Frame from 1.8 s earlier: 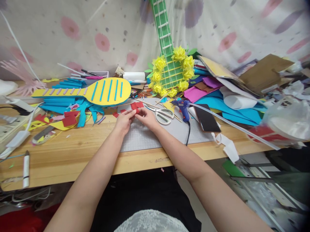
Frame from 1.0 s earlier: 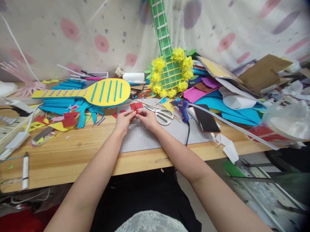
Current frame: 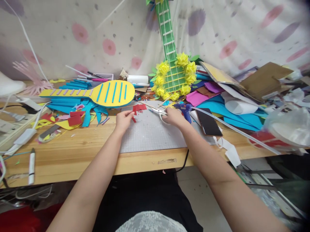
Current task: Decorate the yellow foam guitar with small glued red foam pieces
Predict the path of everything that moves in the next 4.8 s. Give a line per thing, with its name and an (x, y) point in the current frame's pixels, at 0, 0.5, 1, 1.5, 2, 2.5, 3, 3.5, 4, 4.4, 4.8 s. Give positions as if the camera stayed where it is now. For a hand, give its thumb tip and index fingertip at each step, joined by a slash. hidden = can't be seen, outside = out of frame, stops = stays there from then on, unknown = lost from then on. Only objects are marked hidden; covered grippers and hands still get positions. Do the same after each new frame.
white-handled scissors: (159, 112) (154, 118) (152, 118) (153, 118) (158, 114) (165, 117) stops
small red foam strip: (134, 117) (137, 114) (138, 115) (138, 115) (138, 114) (138, 114) (140, 114) stops
left hand: (135, 112)/(135, 111) (138, 113)/(136, 112) (140, 114)/(138, 113) (139, 115)/(138, 115) (139, 114)/(137, 113) (140, 114)/(140, 112) (142, 114)/(142, 113) (142, 114)/(141, 113) (139, 114)/(141, 114) (143, 115)/(142, 114) (143, 113)/(142, 114)
right hand: (163, 116)/(165, 113) (149, 123)/(154, 120) (146, 122)/(154, 122) (148, 123)/(156, 123) (161, 117)/(163, 116) (137, 113)/(137, 112) (140, 112)/(139, 112) (142, 114)/(137, 114) (140, 110)/(142, 113) (140, 113)/(142, 114) (140, 114)/(142, 114)

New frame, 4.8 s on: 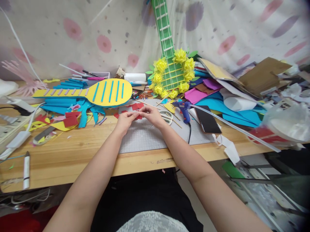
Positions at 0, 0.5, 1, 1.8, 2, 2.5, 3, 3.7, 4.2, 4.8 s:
small red foam strip: (139, 113) (137, 112) (135, 112) (137, 110) (137, 110) (137, 111) (136, 111) stops
left hand: (141, 113)/(140, 114) (137, 110)/(137, 110) (135, 109)/(135, 108) (136, 110)/(137, 109) (137, 111)/(138, 110) (136, 110)/(137, 110) (136, 110)/(135, 110) (129, 106)/(129, 108) (131, 107)/(131, 108) (133, 108)/(133, 110)
right hand: (138, 113)/(140, 113) (139, 109)/(139, 109) (133, 111)/(137, 111) (137, 106)/(139, 109) (135, 107)/(139, 111) (137, 109)/(141, 108) (137, 109)/(140, 109) (135, 114)/(139, 109) (130, 113)/(137, 106) (136, 112)/(139, 109)

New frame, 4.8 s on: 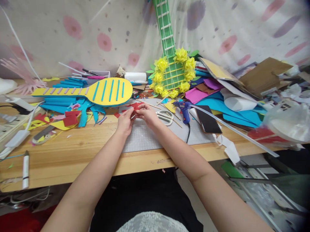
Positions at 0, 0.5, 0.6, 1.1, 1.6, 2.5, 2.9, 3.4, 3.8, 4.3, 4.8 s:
right hand: (136, 111)/(140, 108) (135, 112)/(138, 108) (135, 112)/(138, 108) (135, 111)/(139, 108) (134, 112)/(139, 108) (139, 111)/(139, 110) (143, 109)/(142, 108) (139, 109)/(143, 107) (138, 110)/(140, 107) (137, 109)/(141, 106) (135, 112)/(139, 108)

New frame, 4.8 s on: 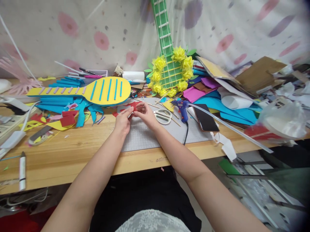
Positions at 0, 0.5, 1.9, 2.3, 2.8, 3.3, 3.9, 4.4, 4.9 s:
blue hot glue gun: (182, 107) (182, 107) (182, 107) (182, 107) (182, 107) (182, 107) (188, 102) (187, 101) (188, 94)
small red foam strip: (133, 111) (134, 111) (133, 112) (135, 112) (131, 111) (127, 109) (130, 109) stops
left hand: (134, 108)/(132, 108) (134, 106)/(134, 108) (136, 108)/(133, 109) (137, 109)/(135, 110) (132, 107)/(130, 108) (127, 106)/(126, 108) (130, 107)/(129, 108) stops
right hand: (133, 112)/(138, 107) (134, 112)/(138, 108) (133, 113)/(139, 108) (135, 112)/(142, 108) (141, 107)/(145, 107) (176, 119)/(186, 124) (184, 104)/(183, 106) (183, 104)/(185, 108) (182, 95)/(184, 103)

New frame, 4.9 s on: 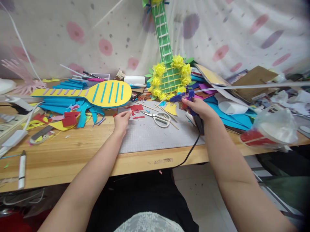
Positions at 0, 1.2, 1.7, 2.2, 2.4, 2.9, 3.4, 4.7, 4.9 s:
blue hot glue gun: (186, 99) (149, 103) (148, 103) (148, 103) (148, 103) (148, 104) (148, 105) (181, 110) (182, 110)
right hand: (180, 99)/(182, 107) (144, 109)/(149, 110) (144, 109)/(148, 109) (144, 109)/(147, 108) (144, 109)/(147, 109) (145, 111)/(147, 109) (145, 112)/(147, 109) (178, 118)/(188, 117) (168, 120)/(176, 124)

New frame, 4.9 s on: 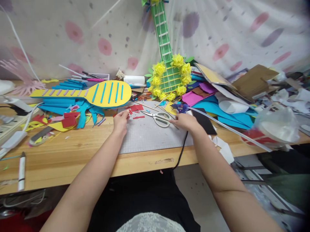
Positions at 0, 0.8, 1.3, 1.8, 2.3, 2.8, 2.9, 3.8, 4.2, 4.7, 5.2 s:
small red foam strip: (129, 112) (130, 113) (131, 113) (130, 112) (131, 114) (133, 114) (133, 114) (130, 115) (132, 113) (135, 114) (136, 113)
left hand: (130, 110)/(130, 111) (130, 110)/(130, 111) (132, 110)/(130, 111) (129, 106)/(129, 111) (131, 110)/(121, 111) (134, 112)/(126, 111) (133, 112)/(124, 112) (128, 108)/(118, 112) (130, 107)/(125, 110) (136, 113)/(128, 113) (135, 114)/(131, 113)
right hand: (169, 120)/(176, 124) (129, 114)/(130, 116) (131, 114)/(130, 117) (132, 114)/(131, 116) (130, 117)/(129, 118) (133, 116)/(130, 118) (132, 116)/(130, 118) (133, 114)/(129, 117) (133, 114)/(133, 119) (135, 113)/(136, 118) (138, 109)/(136, 118)

